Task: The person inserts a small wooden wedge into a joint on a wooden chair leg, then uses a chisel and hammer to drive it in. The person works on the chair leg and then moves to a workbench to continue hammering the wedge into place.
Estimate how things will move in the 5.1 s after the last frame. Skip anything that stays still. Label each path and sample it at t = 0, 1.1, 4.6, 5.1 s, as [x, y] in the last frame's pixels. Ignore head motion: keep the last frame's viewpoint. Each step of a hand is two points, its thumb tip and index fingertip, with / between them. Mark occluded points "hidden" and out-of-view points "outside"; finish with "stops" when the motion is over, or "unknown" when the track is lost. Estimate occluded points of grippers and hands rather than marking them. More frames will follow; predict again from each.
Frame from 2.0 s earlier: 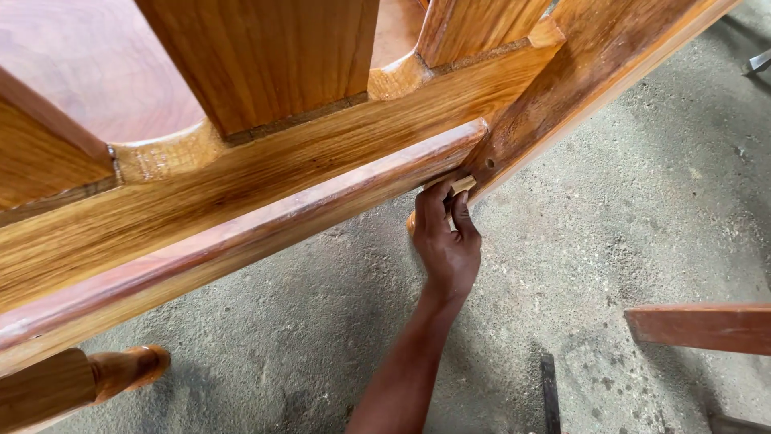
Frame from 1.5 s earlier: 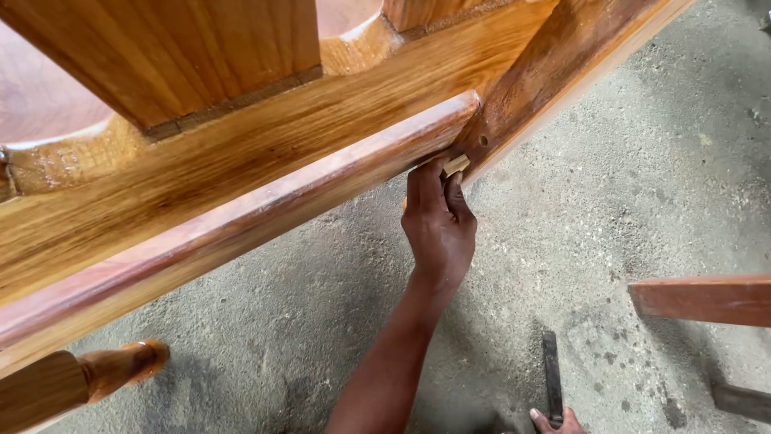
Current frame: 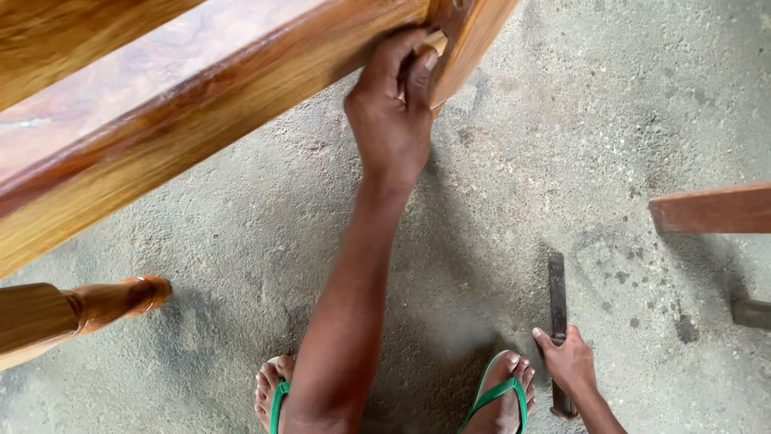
flat dark metal chisel: [558, 323] [543, 302] hidden hidden
left hand: [429, 58]/[423, 34] [492, 53]/outside unknown
right hand: [535, 331]/[561, 341] [554, 319]/[577, 327] unknown

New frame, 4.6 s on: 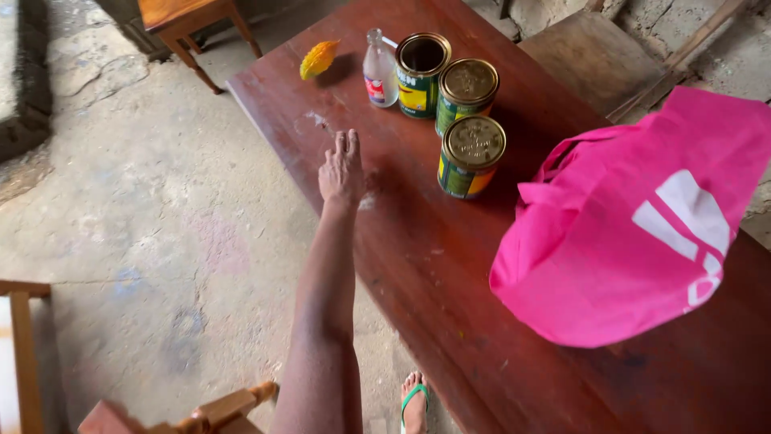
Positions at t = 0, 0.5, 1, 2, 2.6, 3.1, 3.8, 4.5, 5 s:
left hand: [353, 167]/[350, 129] [347, 155]/[344, 151] outside outside outside outside outside outside outside

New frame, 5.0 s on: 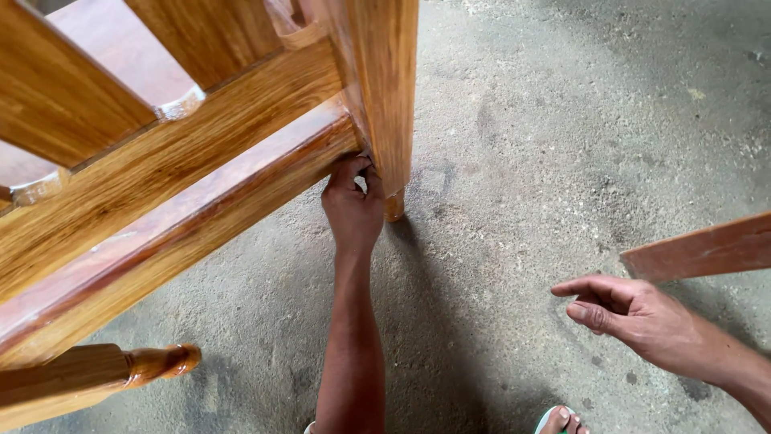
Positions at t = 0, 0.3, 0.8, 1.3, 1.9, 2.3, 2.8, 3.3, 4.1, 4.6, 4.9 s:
small wooden wedge: hidden hidden hidden hidden hidden hidden [445, 262] [554, 310] [563, 316] [558, 309] [555, 304]
thin metal nail: hidden hidden hidden hidden hidden hidden hidden [554, 257] [570, 254] [597, 274] [598, 273]
left hand: [370, 169]/[369, 161] [368, 163]/[366, 155] [372, 162]/[373, 158] [378, 161]/[376, 156] [376, 157]/[377, 148] [379, 156]/[378, 148] [433, 228]/[437, 228] [550, 263]/[566, 256] [561, 268]/[566, 265] [585, 281]/[584, 274] [594, 285]/[591, 283]
right hand: [572, 310]/[562, 298] [567, 317]/[562, 303] [576, 321]/[572, 306] [574, 314]/[569, 302] [579, 312]/[572, 300] [572, 307]/[571, 298] [549, 286]/[543, 276] [569, 280]/[569, 250] [594, 281]/[585, 256] [615, 280]/[608, 275] [619, 283]/[618, 286]

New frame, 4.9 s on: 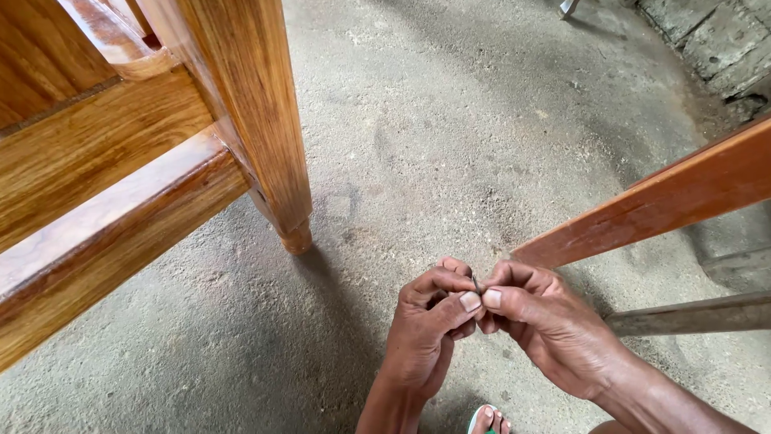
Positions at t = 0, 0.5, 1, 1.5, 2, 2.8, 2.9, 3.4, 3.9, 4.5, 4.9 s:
small wooden wedge: [444, 319] [440, 312] [434, 287] [459, 260] [477, 270] [460, 268] [421, 261] [263, 233] [253, 225] stops
thin metal nail: [477, 286] [481, 298] [490, 272] [486, 269] [482, 269] [467, 269] [482, 264] [477, 264] [488, 267] [503, 261] [466, 267]
left hand: [474, 297]/[472, 295] [481, 313]/[475, 306] [412, 268]/[430, 237] [446, 269]/[442, 248] [462, 282]/[455, 256] [460, 286]/[449, 256] [416, 272]/[401, 253] [264, 242]/[247, 237] [256, 232]/[238, 224] [248, 234]/[234, 220] [258, 230]/[233, 218]
right hand: [493, 293]/[492, 296] [500, 299]/[495, 298] [509, 280]/[504, 280] [505, 278]/[499, 279] [500, 281]/[504, 279] [491, 283]/[494, 277] [501, 277]/[500, 273] [493, 269]/[491, 272] [503, 272]/[503, 279] [519, 270]/[521, 278] [480, 272]/[478, 269]

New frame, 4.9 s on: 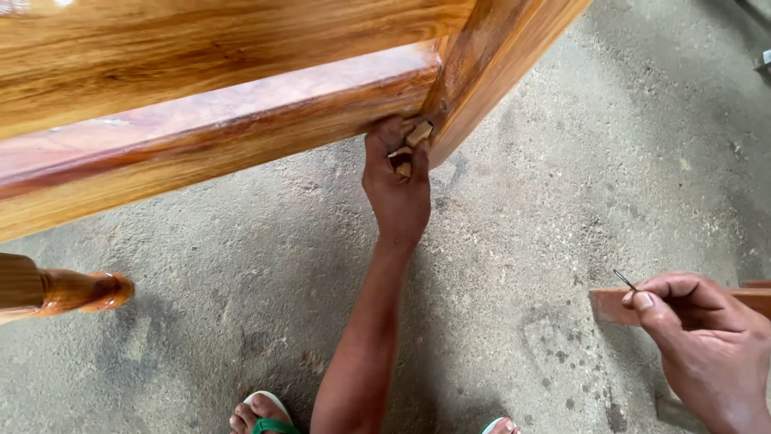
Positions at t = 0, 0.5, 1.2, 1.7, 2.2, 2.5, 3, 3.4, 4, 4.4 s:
small wooden wedge: [419, 133] [407, 147] [420, 130] [425, 130] [421, 127] [425, 129] [422, 133] [424, 127] [428, 123] [425, 118]
thin metal nail: [626, 282] [642, 278] [647, 289] [643, 292] [623, 279] [611, 274] [618, 274] [618, 279] [606, 267] [613, 257]
left hand: [420, 143]/[406, 118] [404, 146]/[406, 128] [420, 139]/[411, 124] [421, 139]/[416, 124] [421, 135]/[415, 122] [423, 138]/[422, 124] [417, 146]/[411, 130] [419, 135]/[413, 119] [425, 135]/[419, 119] [420, 124]/[422, 109]
right hand: [645, 296]/[641, 291] [663, 297]/[657, 291] [663, 307]/[658, 308] [661, 309]/[655, 305] [640, 295]/[635, 293] [630, 287]/[625, 284] [636, 290]/[630, 286] [634, 299]/[629, 293] [625, 280]/[621, 277] [629, 276]/[624, 275]

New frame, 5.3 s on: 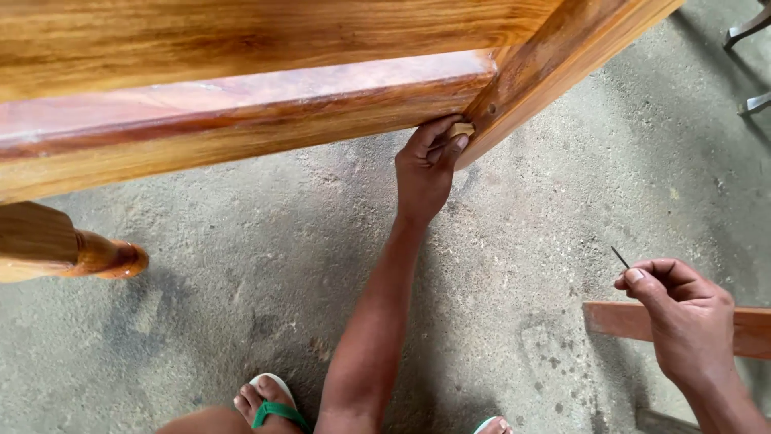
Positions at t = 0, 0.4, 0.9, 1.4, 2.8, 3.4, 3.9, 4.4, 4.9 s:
small wooden wedge: [461, 129] [455, 125] [457, 109] [449, 107] stops
thin metal nail: [620, 258] [628, 259] [627, 260] [628, 264] [635, 254] [636, 258] [645, 263] stops
left hand: [462, 139]/[459, 118] [457, 134]/[451, 117] [459, 124]/[443, 94] [459, 122]/[430, 98] [449, 114]/[446, 95] [455, 124]/[439, 99] [453, 130]/[436, 104] [433, 120]/[440, 103] [458, 112]/[450, 93]
right hand: [634, 274]/[628, 276] [641, 273]/[634, 272] [639, 280]/[633, 278] [647, 284]/[638, 282] [655, 261]/[637, 270] [659, 264]/[640, 273] [665, 269]/[647, 275] stops

